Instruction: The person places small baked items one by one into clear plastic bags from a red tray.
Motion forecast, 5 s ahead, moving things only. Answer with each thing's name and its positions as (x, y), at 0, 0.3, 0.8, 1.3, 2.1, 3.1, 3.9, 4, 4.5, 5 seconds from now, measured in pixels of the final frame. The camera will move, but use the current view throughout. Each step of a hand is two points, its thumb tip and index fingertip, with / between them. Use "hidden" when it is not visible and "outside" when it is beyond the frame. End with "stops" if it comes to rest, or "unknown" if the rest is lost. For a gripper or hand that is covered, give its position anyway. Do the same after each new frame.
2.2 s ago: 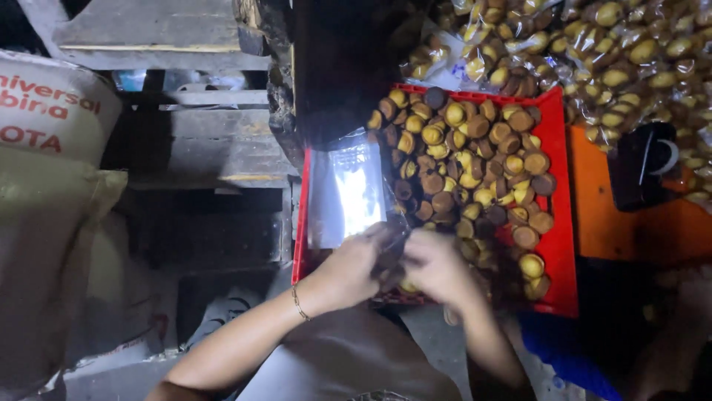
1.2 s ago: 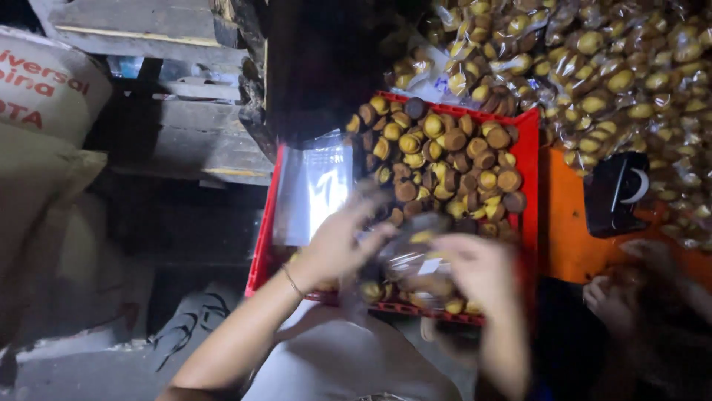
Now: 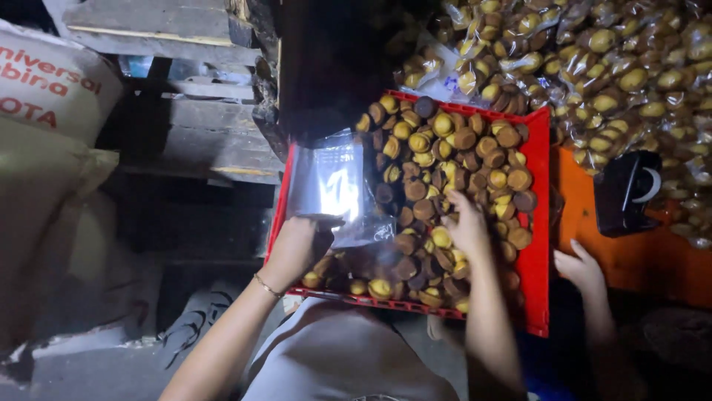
clear plastic bag: (362, 232) (347, 244) (341, 266) (373, 268) (409, 267) (338, 262) (386, 256) (392, 256) (411, 262) (407, 271)
handful of small round pastries: (451, 203) (433, 203) (423, 180) (477, 171) (421, 179) hidden hidden hidden hidden hidden
left hand: (328, 235)/(340, 229) (316, 252)/(310, 236) (321, 250)/(341, 252) (360, 248)/(376, 243) (384, 252)/(390, 241) (319, 271)/(340, 233) (357, 265)/(376, 234) (368, 265)/(384, 233) (390, 269)/(404, 228) (405, 262)/(407, 238)
right hand: (442, 220)/(450, 191) (427, 214)/(434, 198) (413, 193)/(429, 166) (456, 177)/(488, 152) (415, 191)/(427, 168) (382, 198)/(398, 190) (455, 208)/(455, 204) (451, 217)/(452, 207) (435, 228)/(430, 209) (409, 266)/(409, 250)

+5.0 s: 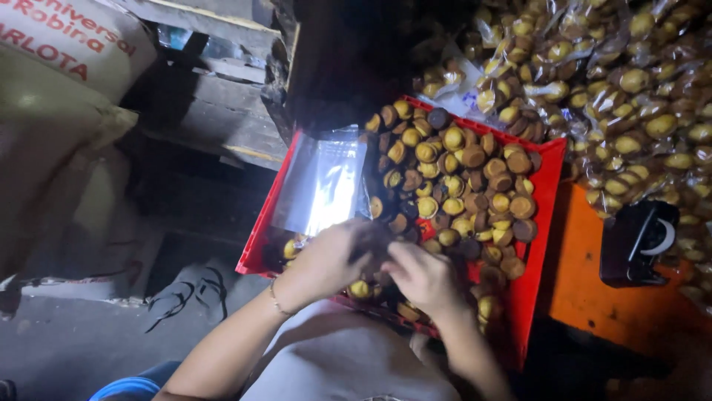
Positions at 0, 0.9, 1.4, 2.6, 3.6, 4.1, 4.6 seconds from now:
clear plastic bag: hidden (307, 237) (311, 225) (323, 262) (354, 279) (330, 256) (347, 254)
handful of small round pastries: hidden hidden hidden (403, 255) (409, 223) (343, 255) hidden
left hand: (376, 256)/(383, 233) (315, 216)/(317, 210) (290, 202)/(281, 212) (286, 243)/(300, 240) (327, 256)/(347, 249) (317, 261)/(352, 242) (330, 276)/(369, 251)
right hand: (384, 265)/(387, 248) (332, 219)/(339, 205) (345, 244)/(342, 244) (390, 273)/(411, 242) (394, 241)/(420, 212) (330, 275)/(340, 239) (355, 272)/(362, 265)

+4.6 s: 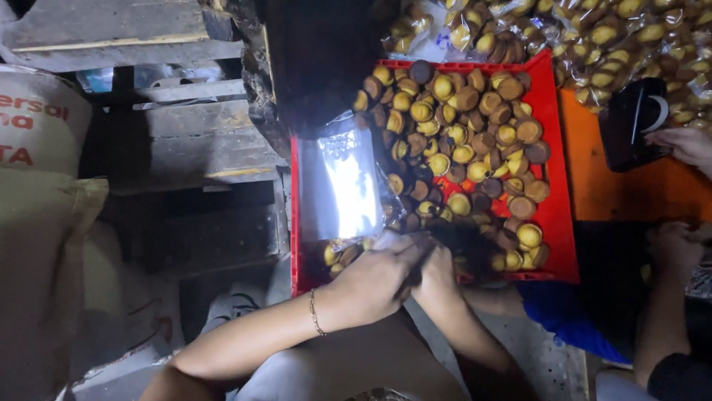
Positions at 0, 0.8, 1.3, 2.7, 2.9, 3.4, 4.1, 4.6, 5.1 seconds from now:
clear plastic bag: (400, 247) (425, 266) (474, 256) hidden hidden hidden hidden hidden hidden
clear plastic bag: hidden hidden hidden (371, 243) (381, 270) (375, 265) (404, 284) (420, 281) (416, 277)
handful of small round pastries: hidden hidden hidden hidden hidden hidden (476, 175) (473, 187) (429, 180)
left hand: (407, 278)/(434, 241) (434, 280)/(436, 239) (457, 268)/(475, 225) (367, 263)/(366, 260) (360, 247)/(341, 271) (350, 245)/(360, 231) (366, 269)/(375, 260) (393, 266)/(403, 262) (392, 259)/(412, 249)
right hand: (406, 259)/(408, 250) (453, 252)/(450, 246) (507, 255)/(500, 238) (390, 218)/(383, 218) (417, 258)/(404, 256) (445, 229)/(438, 202) (472, 184)/(486, 159) (469, 203)/(467, 176) (414, 203)/(431, 163)

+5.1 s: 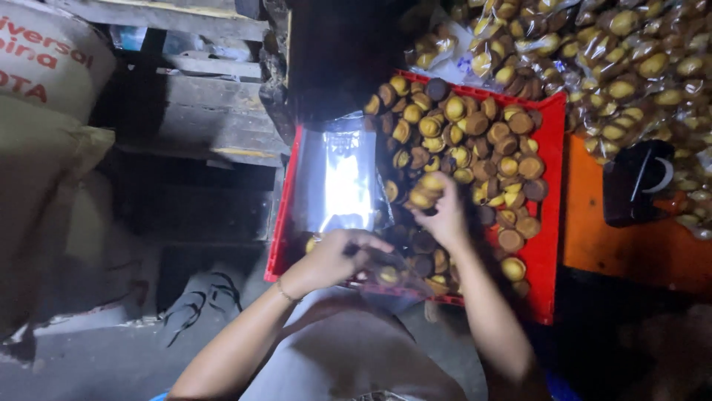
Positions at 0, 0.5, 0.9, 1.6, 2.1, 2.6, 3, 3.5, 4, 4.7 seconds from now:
clear plastic bag: (392, 278) (376, 267) (337, 266) (423, 283) (485, 287) (465, 279) (456, 269) (579, 204) (578, 210) (578, 210)
clear plastic bag: hidden hidden hidden hidden hidden hidden hidden hidden (337, 217) (348, 241)
left hand: (371, 256)/(394, 251) (366, 288)/(397, 282) (342, 288)/(370, 263) (393, 291)/(407, 246) (435, 295)/(439, 256) (448, 264)/(446, 261) (404, 238)/(414, 226) (345, 234)/(350, 228) (345, 226)/(343, 218) (366, 202)/(369, 201)
right hand: (408, 211)/(432, 175) (359, 250)/(360, 223) (415, 265)/(400, 246) (452, 255)/(459, 249) (476, 244)/(482, 230) (452, 271)/(461, 272) (488, 247)/(482, 251) (585, 187)/(577, 188) (335, 256)/(333, 195) (368, 214)/(366, 223)

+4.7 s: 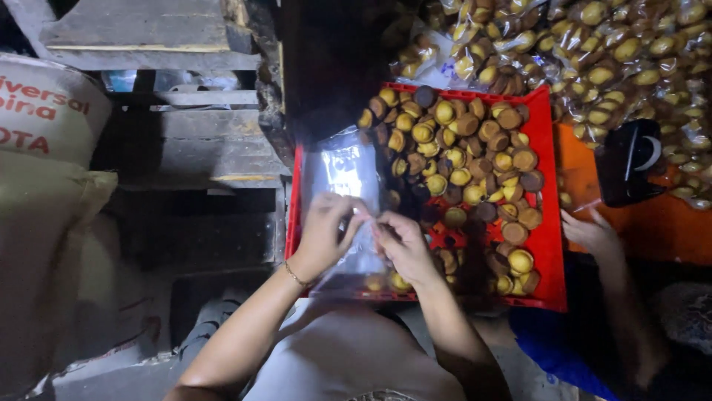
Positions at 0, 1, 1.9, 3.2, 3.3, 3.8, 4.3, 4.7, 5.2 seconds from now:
clear plastic bag: (356, 254) (398, 294) (417, 264) (442, 266) (452, 266) (468, 266) (570, 170) hidden hidden
clear plastic bag: hidden hidden hidden hidden hidden hidden (364, 246) (384, 252) (359, 255)
handful of small round pastries: hidden (429, 196) (472, 212) hidden hidden hidden hidden hidden hidden
handful of small round pastries: hidden hidden hidden (490, 281) (501, 266) hidden hidden hidden hidden
left hand: (369, 215)/(372, 213) (381, 278)/(387, 278) (408, 272)/(412, 256) (425, 275)/(448, 247) (440, 275)/(450, 257) (447, 258)/(445, 252) (348, 232)/(338, 243) (378, 237)/(384, 232) (340, 245)/(343, 242)
right hand: (372, 225)/(371, 234) (426, 207)/(431, 193) (459, 233)/(491, 199) (479, 285)/(498, 277) (493, 272)/(509, 259) (477, 260)/(473, 245) (572, 168)/(577, 173) (398, 239)/(390, 237) (481, 197)/(481, 160)

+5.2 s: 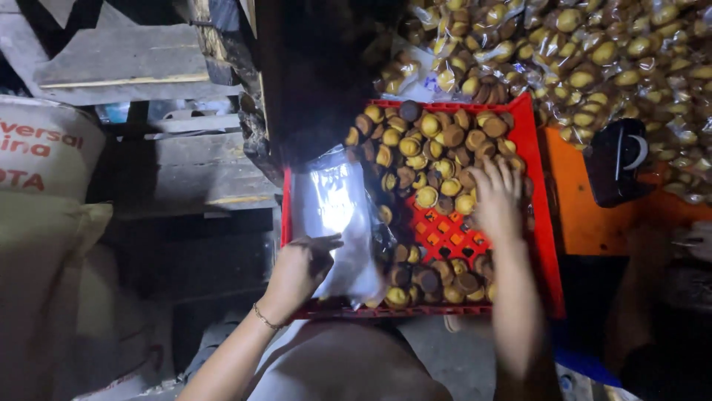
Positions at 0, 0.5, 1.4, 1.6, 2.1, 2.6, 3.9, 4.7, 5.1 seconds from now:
clear plastic bag: (354, 273) (357, 274) (424, 258) (405, 249) (423, 240) (410, 239) (605, 206) hidden hidden
clear plastic bag: hidden hidden hidden hidden hidden hidden (341, 257) (391, 272) (347, 272)
handful of small round pastries: hidden (510, 164) (470, 139) hidden hidden hidden hidden hidden hidden
left hand: (334, 263)/(337, 260) (340, 262)/(347, 254) (409, 250)/(405, 229) (422, 258)/(419, 219) (427, 259)/(427, 247) (411, 245)/(421, 220) (344, 287)/(344, 280) (389, 291)/(395, 287) (324, 250)/(326, 250)
right hand: (476, 206)/(473, 170) (511, 177)/(512, 154) (446, 153)/(487, 122) (423, 250)/(405, 224) (432, 260)/(434, 244) (422, 244)/(431, 238) (619, 190)/(622, 209) (384, 225)/(378, 223) (447, 217)/(452, 193)

